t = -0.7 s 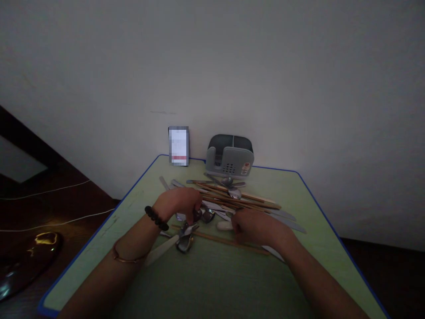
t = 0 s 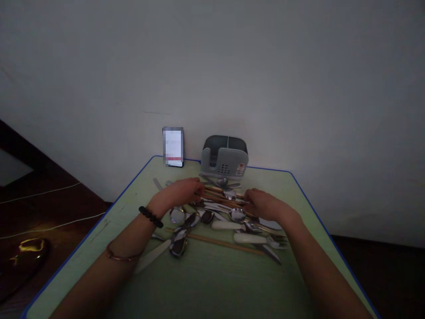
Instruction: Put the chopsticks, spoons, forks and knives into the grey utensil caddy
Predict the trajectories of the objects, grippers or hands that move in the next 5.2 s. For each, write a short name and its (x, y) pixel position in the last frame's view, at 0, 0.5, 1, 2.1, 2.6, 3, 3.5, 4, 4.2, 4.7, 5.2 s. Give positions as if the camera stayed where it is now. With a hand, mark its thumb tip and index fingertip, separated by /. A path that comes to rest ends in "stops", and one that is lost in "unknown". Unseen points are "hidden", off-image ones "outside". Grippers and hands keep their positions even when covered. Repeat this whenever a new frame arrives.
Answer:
wooden chopstick: hidden hidden (227, 198) (248, 187) (256, 191) (260, 191) (264, 197) (252, 190) (255, 189) (263, 167) (261, 159)
left hand: (200, 197)/(202, 195) (196, 194)/(197, 193) (195, 193)/(195, 193) (208, 181)/(208, 188) (214, 192)/(209, 192) (210, 191)/(218, 192) (220, 189)/(219, 186) (218, 189)/(221, 187) (219, 188)/(215, 186) (215, 182)/(220, 165) (206, 174)/(203, 183)
right hand: (246, 207)/(246, 202) (245, 204)/(244, 204) (242, 204)/(243, 205) (252, 189)/(252, 191) (234, 192)/(230, 193) (238, 191)/(234, 193) (239, 193)/(235, 197) (238, 192)/(240, 192) (240, 192)/(239, 192) (263, 169)/(263, 167) (285, 148)/(274, 153)

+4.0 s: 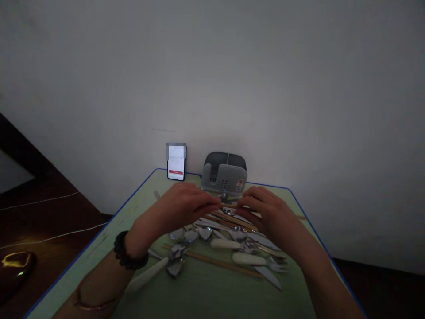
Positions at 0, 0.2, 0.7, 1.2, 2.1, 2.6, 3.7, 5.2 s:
wooden chopstick: (249, 208) (252, 208) (260, 187) (257, 178) (232, 148) (230, 146) stops
left hand: (218, 207)/(220, 204) (218, 205)/(215, 203) (215, 198)/(220, 183) (206, 191)/(203, 199) (193, 208)/(197, 206) (192, 209)/(196, 206) (189, 207)/(191, 210) (216, 193)/(212, 192)
right hand: (237, 209)/(238, 210) (238, 209)/(237, 210) (258, 189)/(259, 187) (278, 170)/(269, 173) (228, 146)/(230, 151) (227, 143)/(228, 151) (227, 146)/(230, 150) (232, 198)/(231, 203)

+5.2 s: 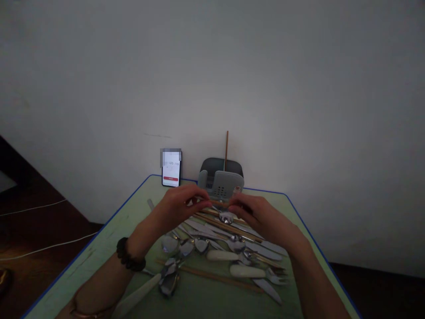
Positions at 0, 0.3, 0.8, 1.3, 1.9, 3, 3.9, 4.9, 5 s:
wooden chopstick: (242, 206) (250, 210) (257, 215) (255, 214) (258, 217) (257, 213) (237, 205) (293, 147) (288, 134)
left hand: (212, 202)/(208, 201) (209, 202)/(207, 200) (207, 207)/(208, 206) (210, 204)/(210, 202) (210, 205)/(209, 204) (210, 210)/(203, 214) (209, 207)/(207, 211) (197, 203)/(195, 210) (197, 205)/(196, 210)
right hand: (229, 208)/(228, 213) (235, 208)/(234, 212) (233, 211)/(232, 217) (232, 208)/(231, 215) (232, 208)/(232, 216) (231, 213)/(229, 213) (243, 184)/(242, 189) (308, 139)/(297, 141) (296, 125)/(286, 128)

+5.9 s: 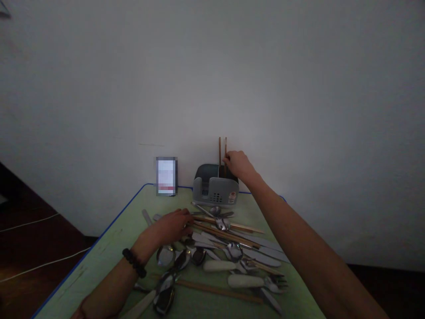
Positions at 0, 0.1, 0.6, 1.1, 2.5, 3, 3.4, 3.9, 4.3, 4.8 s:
wooden chopstick: hidden hidden hidden hidden (213, 223) (215, 208) (221, 204) (233, 208) (219, 208) (220, 189)
left hand: (190, 228)/(193, 225) (189, 229)/(193, 225) (182, 231)/(192, 227) (184, 227)/(187, 227) (185, 218)/(186, 219) (186, 196)/(187, 197) (187, 191)/(184, 184) (191, 196)/(192, 192) (190, 192)/(190, 194) (201, 207)/(205, 211)
right hand: (224, 159)/(226, 160) (223, 161)/(226, 161) (222, 160)/(228, 163) (226, 201)/(225, 205) (232, 228)/(227, 227) (229, 216)/(227, 218) (224, 211)/(220, 207) (211, 204)/(208, 205) (211, 209)/(210, 212) (227, 179)/(229, 180)

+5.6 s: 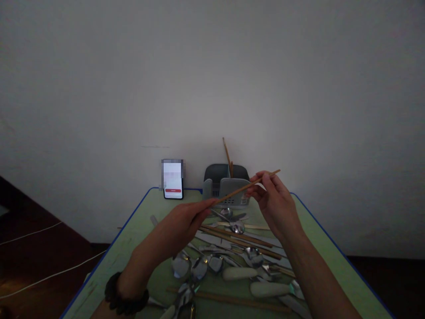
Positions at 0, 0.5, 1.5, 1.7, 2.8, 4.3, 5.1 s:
wooden chopstick: (236, 192) (233, 194) (304, 169) (338, 160) (229, 160) stops
left hand: (209, 211)/(222, 201) (201, 212)/(203, 217) (203, 212)/(202, 218) (206, 210)/(204, 215) (208, 221)/(207, 224) (206, 225)/(205, 224) (198, 238)/(203, 232)
right hand: (262, 174)/(258, 176) (274, 172)/(268, 177) (310, 163)/(303, 164) (338, 156)/(327, 156) (240, 179)/(231, 176) (237, 180)/(245, 167) (245, 227)/(248, 223)

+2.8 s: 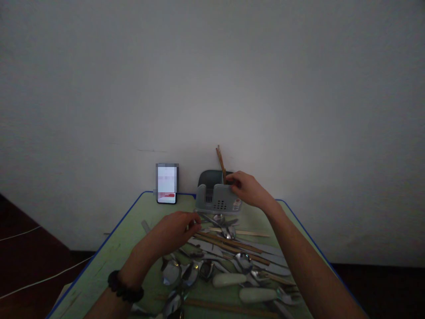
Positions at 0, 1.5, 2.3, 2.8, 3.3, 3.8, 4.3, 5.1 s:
wooden chopstick: hidden hidden hidden hidden (222, 233) (229, 235) (240, 232) (254, 231)
left hand: (200, 226)/(199, 228) (198, 229)/(197, 229) (189, 243)/(194, 237) (190, 236)/(196, 221) (182, 237)/(186, 235) (189, 241)/(192, 241) (200, 228)/(199, 230) (204, 226)/(205, 224)
right hand: (232, 185)/(224, 181) (229, 186)/(237, 173) (236, 232)/(239, 228) (231, 246)/(229, 238) (234, 247)/(230, 242) (239, 238)/(238, 242) (238, 236)/(239, 243) (240, 231)/(235, 230)

